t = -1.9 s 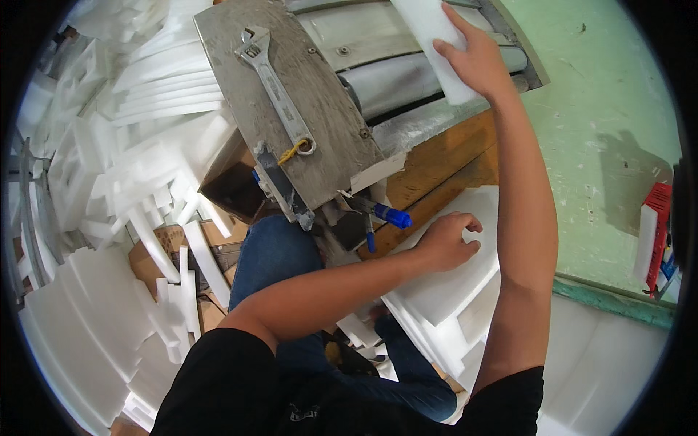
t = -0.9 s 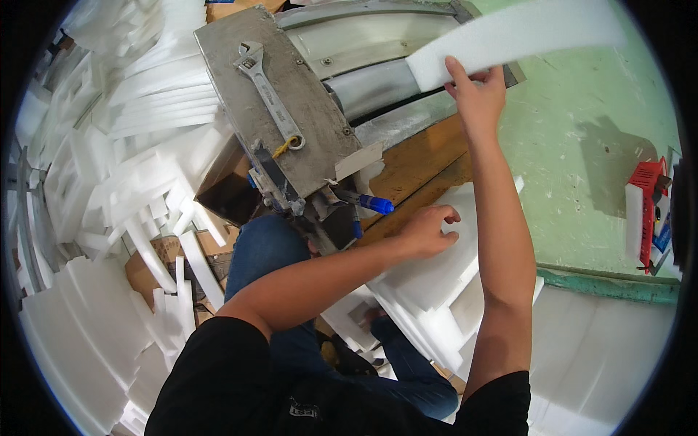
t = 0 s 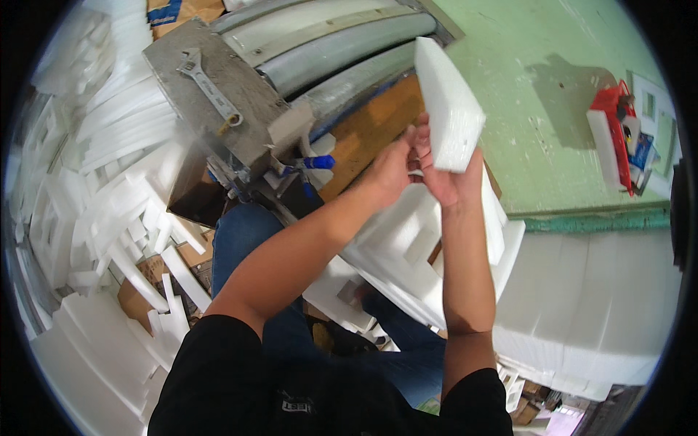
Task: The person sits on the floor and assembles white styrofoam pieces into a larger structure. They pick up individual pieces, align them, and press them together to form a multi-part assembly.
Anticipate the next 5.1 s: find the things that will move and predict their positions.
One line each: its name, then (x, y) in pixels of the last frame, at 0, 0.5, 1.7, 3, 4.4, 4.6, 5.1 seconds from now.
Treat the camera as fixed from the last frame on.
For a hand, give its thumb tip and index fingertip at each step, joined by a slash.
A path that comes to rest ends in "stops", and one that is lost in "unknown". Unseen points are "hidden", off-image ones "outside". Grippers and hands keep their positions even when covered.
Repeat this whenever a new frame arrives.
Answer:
long white foam strip: (448, 100) (474, 204) outside (432, 280) (420, 274) (424, 274) (458, 314)
left hand: (410, 125)/(431, 140) (399, 115)/(415, 119) (395, 132)/(404, 134) (394, 208)/(393, 193) (409, 239)/(393, 204) (411, 235)/(394, 200) (443, 324)/(471, 325)
right hand: (461, 116)/(432, 105) (504, 249)/(492, 234) outside (455, 334)/(466, 316) (454, 319)/(456, 300) (453, 319)/(457, 298) (490, 321)/(495, 312)

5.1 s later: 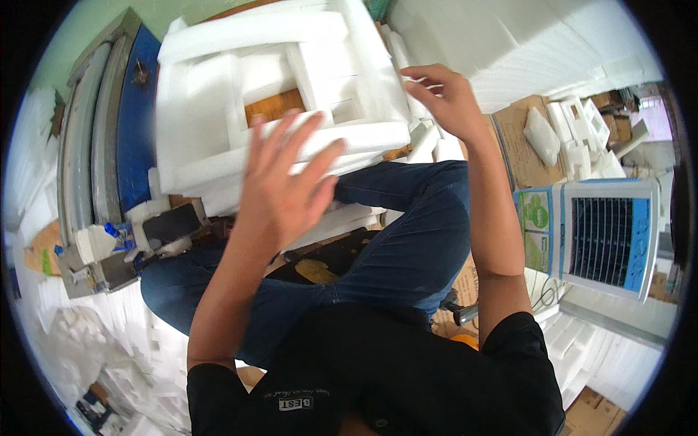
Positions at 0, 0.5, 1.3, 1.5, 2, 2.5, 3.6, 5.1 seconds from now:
long white foam strip: (300, 148) (341, 143) (340, 142) (341, 141) (344, 144) (292, 142) (283, 148) (247, 170)
left hand: (314, 174)/(329, 139) (328, 147)/(365, 127) (324, 131)/(354, 113) (328, 134)/(352, 115) (349, 133)/(355, 109) (367, 133)/(359, 103) (367, 124)/(361, 117) (148, 177)/(171, 155)
right hand: (407, 87)/(402, 71) (376, 93)/(374, 75) (379, 91)/(376, 74) (384, 92)/(379, 75) (386, 91)/(382, 75) (392, 93)/(388, 79) (395, 89)/(392, 75) (383, 103)/(423, 79)

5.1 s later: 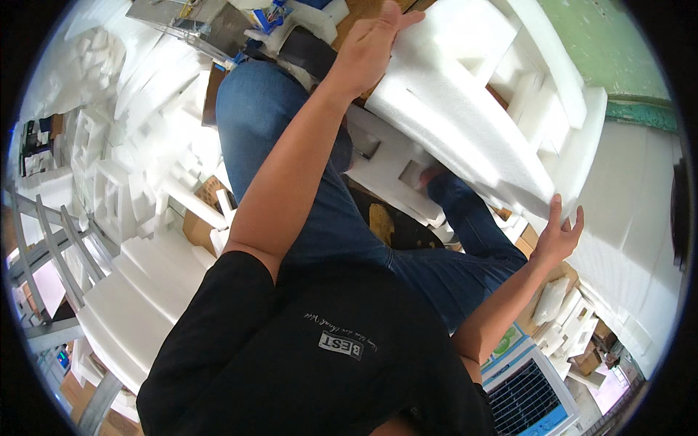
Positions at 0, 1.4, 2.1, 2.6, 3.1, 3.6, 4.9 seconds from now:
long white foam strip: (474, 122) (471, 120) (452, 116) (461, 107) (463, 108) (451, 114) (462, 118)
left hand: (395, 10)/(413, 21) (450, 65)/(416, 4) (454, 67)/(409, 10) (416, 56)/(387, 13) (440, 66)/(406, 28) (448, 66)/(415, 27) (432, 36)/(398, 28)
right hand: (556, 192)/(577, 205) (518, 159)/(555, 144) (488, 132)/(510, 104) (484, 127)/(506, 104) (484, 125)/(507, 100) (486, 122)/(509, 103) (509, 131)/(522, 117)

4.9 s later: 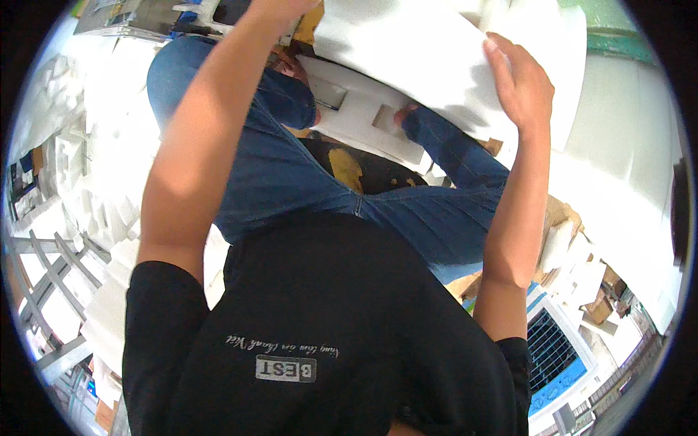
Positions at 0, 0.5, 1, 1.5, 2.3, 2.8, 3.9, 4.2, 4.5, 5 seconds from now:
long white foam strip: (420, 38) (426, 31) (413, 28) (414, 25) (458, 29) hidden hidden hidden hidden hidden
white foam frame assembly: (453, 24) (453, 24) (453, 24) (453, 24) (475, 6) outside hidden hidden hidden hidden
left hand: outside outside (360, 17)/outside (371, 17)/outside outside unknown
right hand: (478, 46)/(492, 36) (463, 58)/(486, 42) (421, 37)/outside outside (566, 117)/(548, 122) (462, 65)/(438, 60) unknown

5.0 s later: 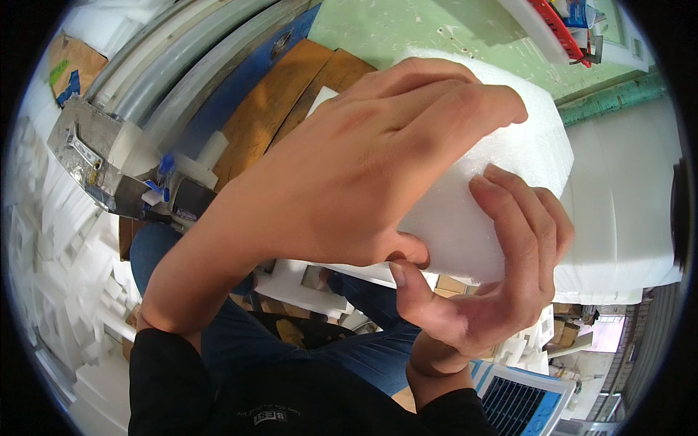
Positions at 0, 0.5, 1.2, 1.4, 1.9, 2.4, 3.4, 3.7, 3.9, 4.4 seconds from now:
long white foam strip: (442, 234) (439, 229) (438, 223) (427, 225) (419, 219) (408, 251) (413, 243) (408, 247) (404, 251) (405, 257)
white foam frame assembly: (485, 153) (487, 150) (487, 137) (483, 142) (477, 153) (469, 151) (481, 144) (475, 146) (476, 146) (462, 172)
left hand: (414, 231)/(508, 120) (412, 238)/(492, 138) (423, 252)/(487, 158) (417, 247)/(489, 162) (422, 235)/(501, 168) (480, 158)/(469, 53) (480, 109)/(450, 77) (496, 127)/(455, 85) (505, 162)/(463, 95) (520, 166)/(475, 82)
right hand: (396, 257)/(480, 187) (394, 248)/(468, 190) (396, 285)/(495, 182) (389, 288)/(497, 186) (392, 275)/(505, 181) (384, 283)/(499, 195) (367, 281)/(481, 203) (375, 276)/(484, 200) (384, 280)/(497, 202) (387, 298)/(524, 189)

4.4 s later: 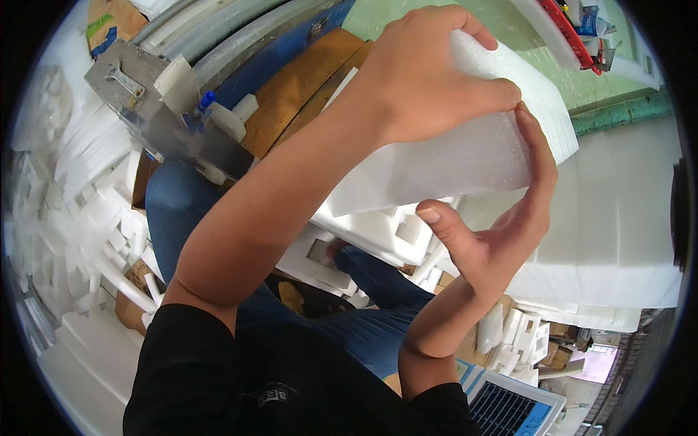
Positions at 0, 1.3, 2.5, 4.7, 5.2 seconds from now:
long white foam strip: (425, 169) (424, 162) (421, 138) (365, 148) (342, 70)
white foam frame assembly: (474, 125) (485, 115) (489, 119) (406, 147) (366, 92)
left hand: (517, 98)/(483, 45) (508, 92)/(473, 49) (492, 72)/(465, 34) outside outside
right hand: (408, 202)/(522, 115) (400, 188)/(506, 109) (423, 154)/(484, 108) (419, 195)/(444, 182) (426, 230)/(397, 208)

